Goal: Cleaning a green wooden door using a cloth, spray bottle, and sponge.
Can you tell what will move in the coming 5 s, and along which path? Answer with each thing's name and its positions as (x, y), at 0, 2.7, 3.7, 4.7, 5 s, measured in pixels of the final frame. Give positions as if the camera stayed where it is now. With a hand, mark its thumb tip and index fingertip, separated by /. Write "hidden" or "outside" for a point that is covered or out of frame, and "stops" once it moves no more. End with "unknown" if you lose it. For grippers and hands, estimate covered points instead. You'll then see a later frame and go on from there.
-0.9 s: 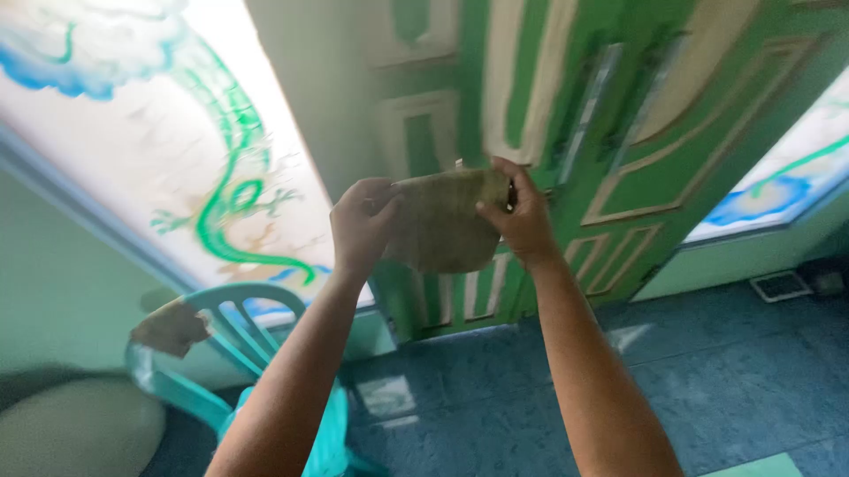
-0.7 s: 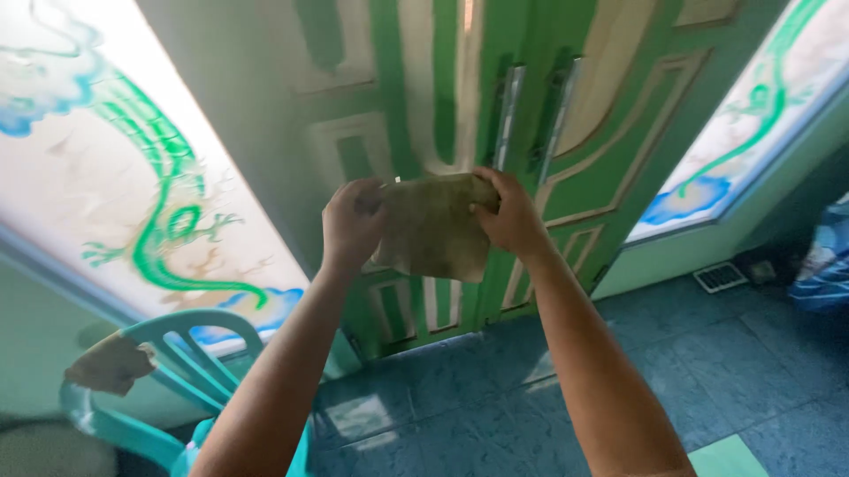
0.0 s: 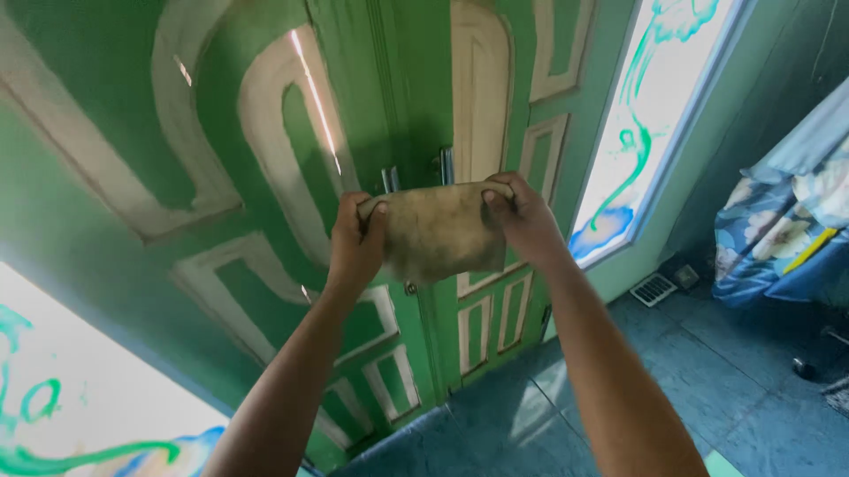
beige cleaning cloth: (440, 231) hidden outside outside outside
left hand: (384, 207)/(373, 204) outside outside outside outside
right hand: (485, 194)/(486, 186) outside outside outside outside

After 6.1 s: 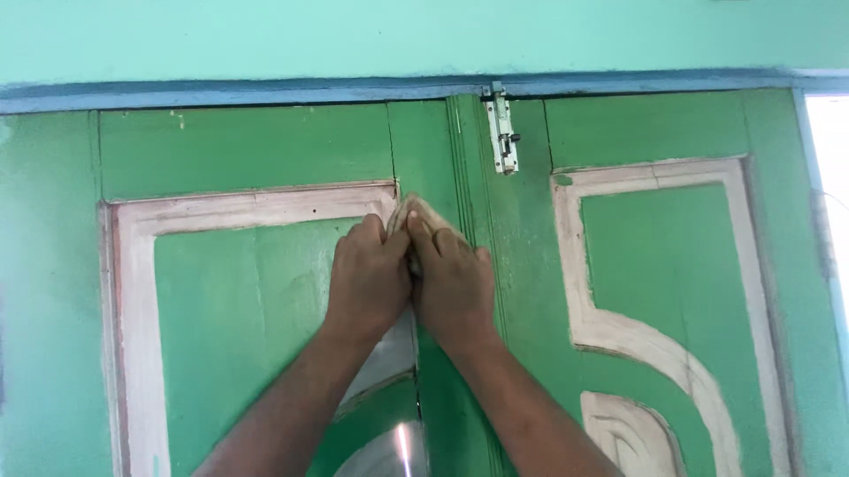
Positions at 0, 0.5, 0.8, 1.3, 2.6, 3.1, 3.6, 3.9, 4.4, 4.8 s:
beige cleaning cloth: (419, 219) (418, 199) (414, 194) (418, 201) (415, 139) (318, 98) (241, 110) (222, 92) (196, 102) (141, 182)
left hand: (405, 243)/(404, 239) (409, 220)/(411, 197) (401, 223)/(402, 208) (406, 223)/(411, 204) (405, 147)/(399, 145) (299, 118)/(299, 111) (226, 136)/(233, 124) (206, 131)/(215, 103) (197, 131)/(177, 117) (141, 206)/(129, 185)
right hand: (414, 257)/(415, 210) (414, 228)/(425, 191) (411, 228)/(416, 190) (415, 236)/(425, 193) (416, 157)/(429, 131) (319, 123)/(327, 97) (243, 134)/(248, 118) (229, 123)/(226, 100) (213, 129)/(192, 105) (171, 192)/(147, 171)

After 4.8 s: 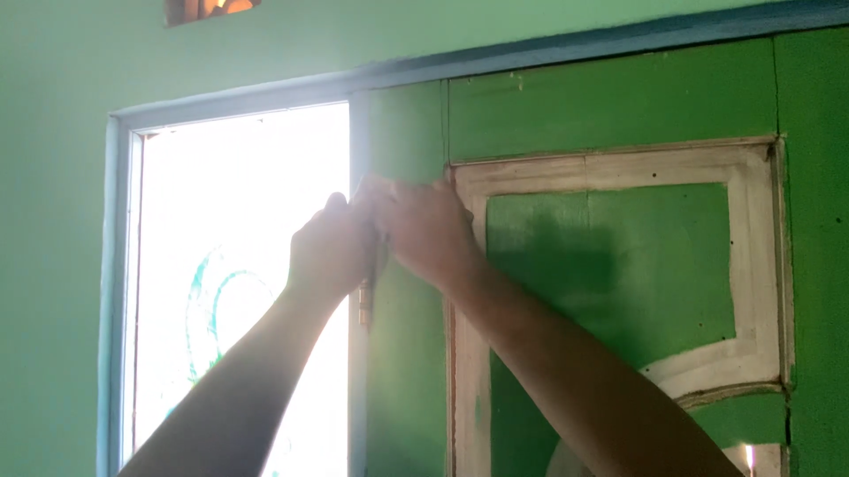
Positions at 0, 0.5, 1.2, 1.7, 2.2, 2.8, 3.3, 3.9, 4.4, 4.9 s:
beige cleaning cloth: (373, 205) (366, 215) (401, 168) (377, 200) (405, 165) (375, 233) (398, 425) outside outside outside
left hand: (373, 224)/(366, 208) (359, 223)/(356, 214) (373, 208)/(370, 201) (361, 195)/(356, 201) (366, 200)/(371, 191) (338, 255)/(339, 251) (336, 432)/(317, 421) outside outside outside
right hand: (392, 213)/(376, 196) (387, 228)/(374, 221) (400, 210)/(369, 187) (388, 200)/(404, 204) (376, 200)/(368, 197) (375, 260)/(362, 251) (410, 442)/(401, 412) outside outside outside

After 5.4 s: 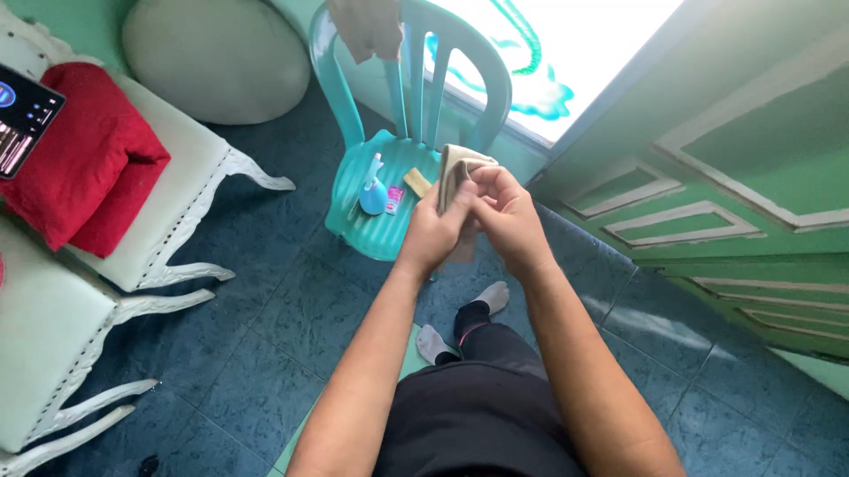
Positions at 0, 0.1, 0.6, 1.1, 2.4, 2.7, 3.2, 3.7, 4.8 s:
beige cleaning cloth: (460, 186) (459, 195) (439, 166) (412, 112) (521, 79) stops
blue spray bottle: (373, 193) (373, 193) (373, 193) (373, 193) (373, 193) (356, 123) (362, 116) (371, 143) outside
yellow sponge: (418, 183) (418, 183) (418, 183) (418, 183) (418, 183) (406, 122) (411, 110) (464, 155) outside
left hand: (468, 190)/(472, 178) (450, 179)/(465, 170) (396, 129)/(417, 124) (349, 41)/(366, 40) (353, 149)/(325, 113) (372, 110)/(346, 85) (368, 90)/(368, 80) (393, 91)/(401, 97) outside
right hand: (468, 191)/(470, 180) (471, 183)/(468, 171) (474, 133)/(476, 98) (437, 86)/(455, 77) (392, 139)/(404, 118) (399, 130)/(412, 107) (401, 109)/(416, 92) (454, 154)/(486, 132) outside

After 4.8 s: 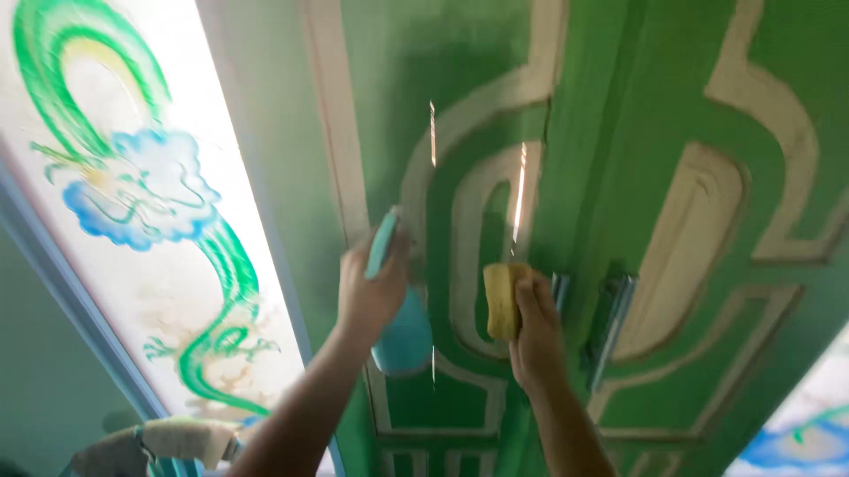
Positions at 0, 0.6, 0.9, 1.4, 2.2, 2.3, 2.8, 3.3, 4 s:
blue spray bottle: (399, 311) (415, 105) (431, 93) (418, 98) (427, 85) (426, 83) (427, 67) (420, 83) (399, 87)
yellow sponge: (504, 299) (503, 53) (516, 14) outside outside outside outside outside outside
left hand: (404, 233)/(407, 238) outside/(420, 17) outside/(438, 8) outside/(438, 10) outside/(441, 0) outside outside outside outside
right hand: (531, 282)/(515, 273) (521, 29)/(518, 26) outside outside outside outside outside outside outside

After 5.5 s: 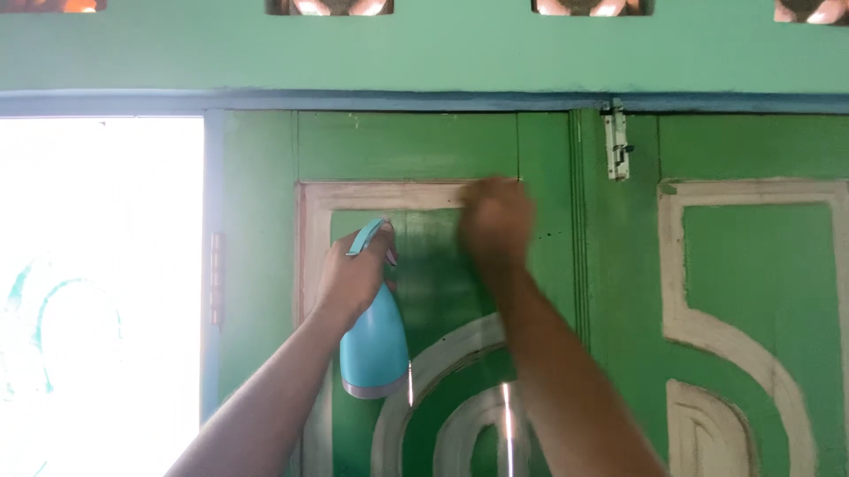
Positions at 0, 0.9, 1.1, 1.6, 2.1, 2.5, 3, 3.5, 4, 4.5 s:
blue spray bottle: (373, 331) (415, 322) (416, 321) (396, 320) (395, 324) (397, 328) (384, 330) (364, 336) (359, 341) (368, 332)
yellow sponge: (471, 195) (502, 209) (496, 213) (503, 201) (511, 199) (465, 206) (452, 202) (441, 214) (431, 211) (444, 207)
left hand: (387, 222)/(393, 256) (435, 219)/(436, 253) (438, 216)/(438, 249) (403, 209)/(407, 237) (403, 212)/(409, 244) (403, 215)/(410, 247) (391, 218)/(396, 249) (375, 228)/(376, 261) (366, 227)/(368, 268) (381, 218)/(388, 255)
right hand: (462, 194)/(462, 200) (503, 215)/(510, 201) (496, 219)/(505, 202) (500, 201)/(493, 199) (501, 203)/(498, 201) (471, 204)/(464, 208) (454, 204)/(449, 203) (436, 216)/(430, 218) (425, 212)/(428, 211) (437, 211)/(438, 206)

